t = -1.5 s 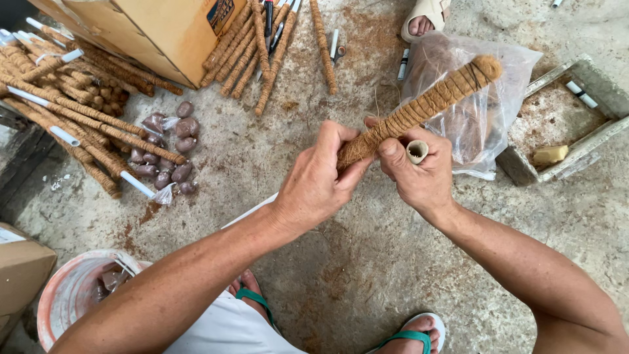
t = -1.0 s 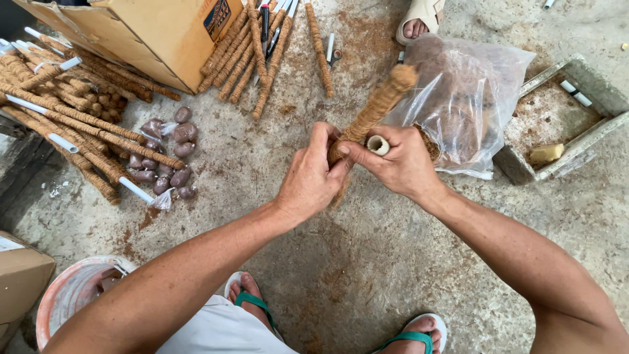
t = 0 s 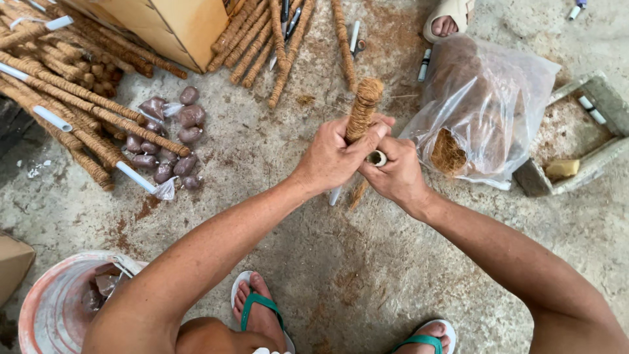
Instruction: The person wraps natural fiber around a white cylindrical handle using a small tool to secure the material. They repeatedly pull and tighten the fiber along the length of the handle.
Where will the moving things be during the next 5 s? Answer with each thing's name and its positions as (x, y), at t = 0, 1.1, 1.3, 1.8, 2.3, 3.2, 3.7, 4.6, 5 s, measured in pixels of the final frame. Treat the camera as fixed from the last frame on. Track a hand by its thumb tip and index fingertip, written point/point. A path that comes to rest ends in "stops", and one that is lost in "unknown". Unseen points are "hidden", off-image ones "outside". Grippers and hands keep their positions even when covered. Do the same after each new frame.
white pipe wrapped in brown coir fiber: (355, 132) (367, 154) (367, 158) (367, 160) (365, 157) (358, 146) (363, 149) (385, 151) (345, 155)
small cream tube spool of black thread: (376, 158) (429, 146) (431, 143) (433, 146) (435, 155) (401, 184) (395, 196) (405, 201) (381, 231)
left hand: (381, 132)/(388, 125) (386, 160)/(384, 136) (382, 165)/(383, 140) (389, 167)/(385, 161) (377, 164)/(372, 167) (384, 141)/(386, 137) (387, 146)/(379, 161) (398, 152)/(391, 145) (370, 148)/(361, 150)
right hand: (358, 156)/(362, 156) (410, 156)/(403, 153) (412, 156)/(407, 152) (412, 157)/(406, 155) (412, 166)/(406, 164) (375, 196)/(394, 185) (372, 196)/(397, 195) (390, 195)/(410, 199) (370, 225)/(386, 224)

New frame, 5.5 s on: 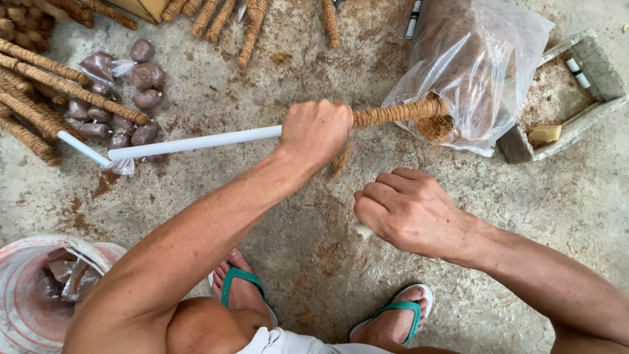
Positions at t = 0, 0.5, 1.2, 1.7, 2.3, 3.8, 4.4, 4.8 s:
white pipe wrapped in brown coir fiber: (307, 126) (293, 136) (329, 163) (356, 128) (311, 129) (345, 114) (310, 142) (322, 160)
small cream tube spool of black thread: (366, 229) (373, 226) (436, 124) (419, 131) (354, 235) (386, 182) (349, 228) (411, 154)
left hand: (325, 111)/(329, 125) (335, 125)/(329, 138) (360, 159)/(359, 164) (372, 131)/(359, 138) (331, 115)/(327, 123) (353, 127)/(341, 135) (329, 130)/(328, 139) (355, 155)/(351, 162)
right hand: (367, 213)/(374, 208) (365, 196)/(385, 199) (403, 130)/(431, 128) (392, 138)/(401, 148) (352, 215)/(369, 216) (361, 182)/(382, 183) (356, 211)/(367, 207) (386, 154)/(406, 155)

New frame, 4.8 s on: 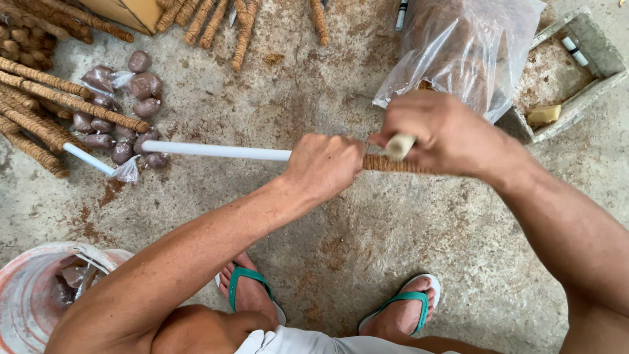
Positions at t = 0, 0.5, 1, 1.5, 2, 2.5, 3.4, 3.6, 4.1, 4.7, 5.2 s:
white pipe wrapped in brown coir fiber: (316, 158) (356, 143) (341, 110) (313, 136) (330, 121) (300, 150) (352, 157) (363, 144) (351, 128) (330, 110) (327, 114)
small cream tube spool of black thread: (400, 146) (413, 105) (389, 137) (342, 175) (351, 193) (367, 198) (419, 119) (418, 111) (420, 120) (423, 128) (389, 170)
left hand: (349, 152)/(345, 159) (370, 155)/(359, 158) (361, 123)/(355, 123) (332, 122)/(329, 125) (337, 129)/(330, 133) (346, 147)/(334, 153) (377, 170)/(363, 159) (379, 158)/(365, 161) (376, 148)/(371, 149) (354, 117)/(342, 126) (349, 130)/(343, 131)
right hand: (376, 148)/(395, 148) (383, 130)/(395, 135) (364, 137)/(380, 147) (344, 182)/(355, 168) (342, 193)/(358, 183) (364, 176)/(373, 174) (387, 144)/(406, 142) (386, 135)/(392, 136) (384, 136)/(400, 141) (385, 143)/(400, 151) (366, 167)/(388, 173)

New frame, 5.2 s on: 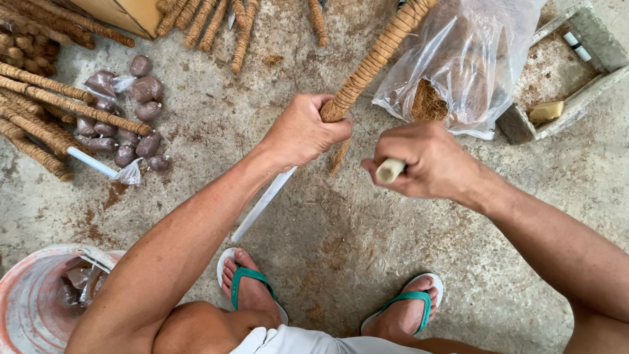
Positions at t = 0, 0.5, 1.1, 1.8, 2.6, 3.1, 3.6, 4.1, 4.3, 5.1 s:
white pipe wrapped in brown coir fiber: (329, 113) (314, 141) (323, 157) (353, 160) (365, 125) (377, 117) (391, 115) (389, 118) (385, 117) (380, 115)
small cream tube spool of black thread: (391, 169) (357, 218) (415, 138) (426, 119) (432, 105) (441, 93) (456, 85) (444, 91) (442, 92) (435, 96)
left hand: (351, 129)/(345, 130) (323, 130)/(327, 125) (354, 151)/(357, 147) (380, 169)/(369, 158) (346, 108)/(372, 114) (377, 168)/(371, 85) (347, 150)/(395, 145) (380, 166)/(382, 153) (379, 152)/(384, 138) (383, 139)/(380, 127)
right hand: (367, 166)/(390, 172) (362, 193)/(373, 192) (391, 156)/(405, 147) (396, 145)/(411, 145) (388, 114)/(378, 103) (400, 96)/(392, 84) (415, 88)/(408, 87) (405, 100)/(399, 94) (404, 102)/(398, 97) (396, 104)/(389, 97)

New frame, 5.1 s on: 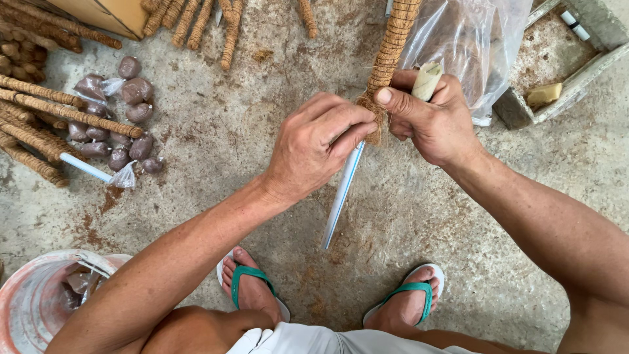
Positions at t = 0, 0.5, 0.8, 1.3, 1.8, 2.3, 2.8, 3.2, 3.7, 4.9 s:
white pipe wrapped in brown coir fiber: (370, 106) (366, 102) (359, 94) (353, 91) (357, 87) (345, 103) (352, 108) (348, 114) (328, 103) (280, 160)
small cream tube spool of black thread: (426, 84) (421, 87) (412, 90) (400, 92) (403, 92) (410, 90) (414, 112) (411, 119) (390, 155) (426, 136)
left hand: (372, 131)/(369, 119) (365, 122)/(363, 103) (365, 116)/(354, 102) (357, 109)/(347, 93) (357, 110)/(349, 69) (350, 113)/(358, 96) (349, 121)/(357, 89) (347, 115)/(353, 115) (334, 107)/(333, 104) (340, 158)/(350, 153)
right hand: (385, 94)/(379, 87) (378, 88)/(373, 88) (373, 83)/(365, 91) (364, 85)/(357, 91) (366, 83)/(358, 86) (381, 90)/(371, 90) (370, 116)/(373, 109) (377, 117)/(390, 129) (361, 158)/(383, 163) (392, 125)/(418, 125)

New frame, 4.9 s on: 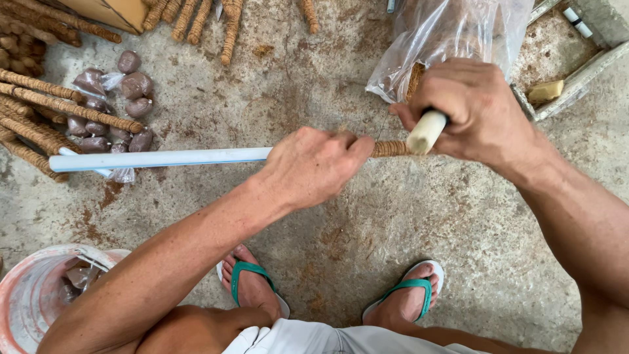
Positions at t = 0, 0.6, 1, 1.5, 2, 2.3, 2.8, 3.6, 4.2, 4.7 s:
white pipe wrapped in brown coir fiber: (280, 154) (316, 162) (326, 112) (285, 141) (299, 164) (330, 166) (319, 111) (308, 168) (340, 131) (299, 111)
small cream tube spool of black thread: (428, 130) (428, 97) (406, 132) (371, 204) (429, 124) (422, 121) (389, 171) (429, 140) (417, 115) (375, 161)
left hand: (340, 152)/(351, 148) (376, 175)/(364, 171) (346, 110)/(339, 102) (339, 118)/(326, 124) (356, 177)/(357, 174) (381, 180)/(360, 173) (338, 112)/(328, 108) (370, 184)/(354, 176) (356, 138)/(338, 128) (303, 110)/(289, 105)
right hand: (394, 119)/(420, 119) (394, 127)/(417, 125) (370, 142)/(384, 154) (367, 184)/(375, 182) (397, 149)/(416, 140) (387, 146)/(404, 149) (358, 175)/(380, 178) (392, 153)/(416, 146) (378, 136)/(386, 143) (339, 168)/(366, 161)

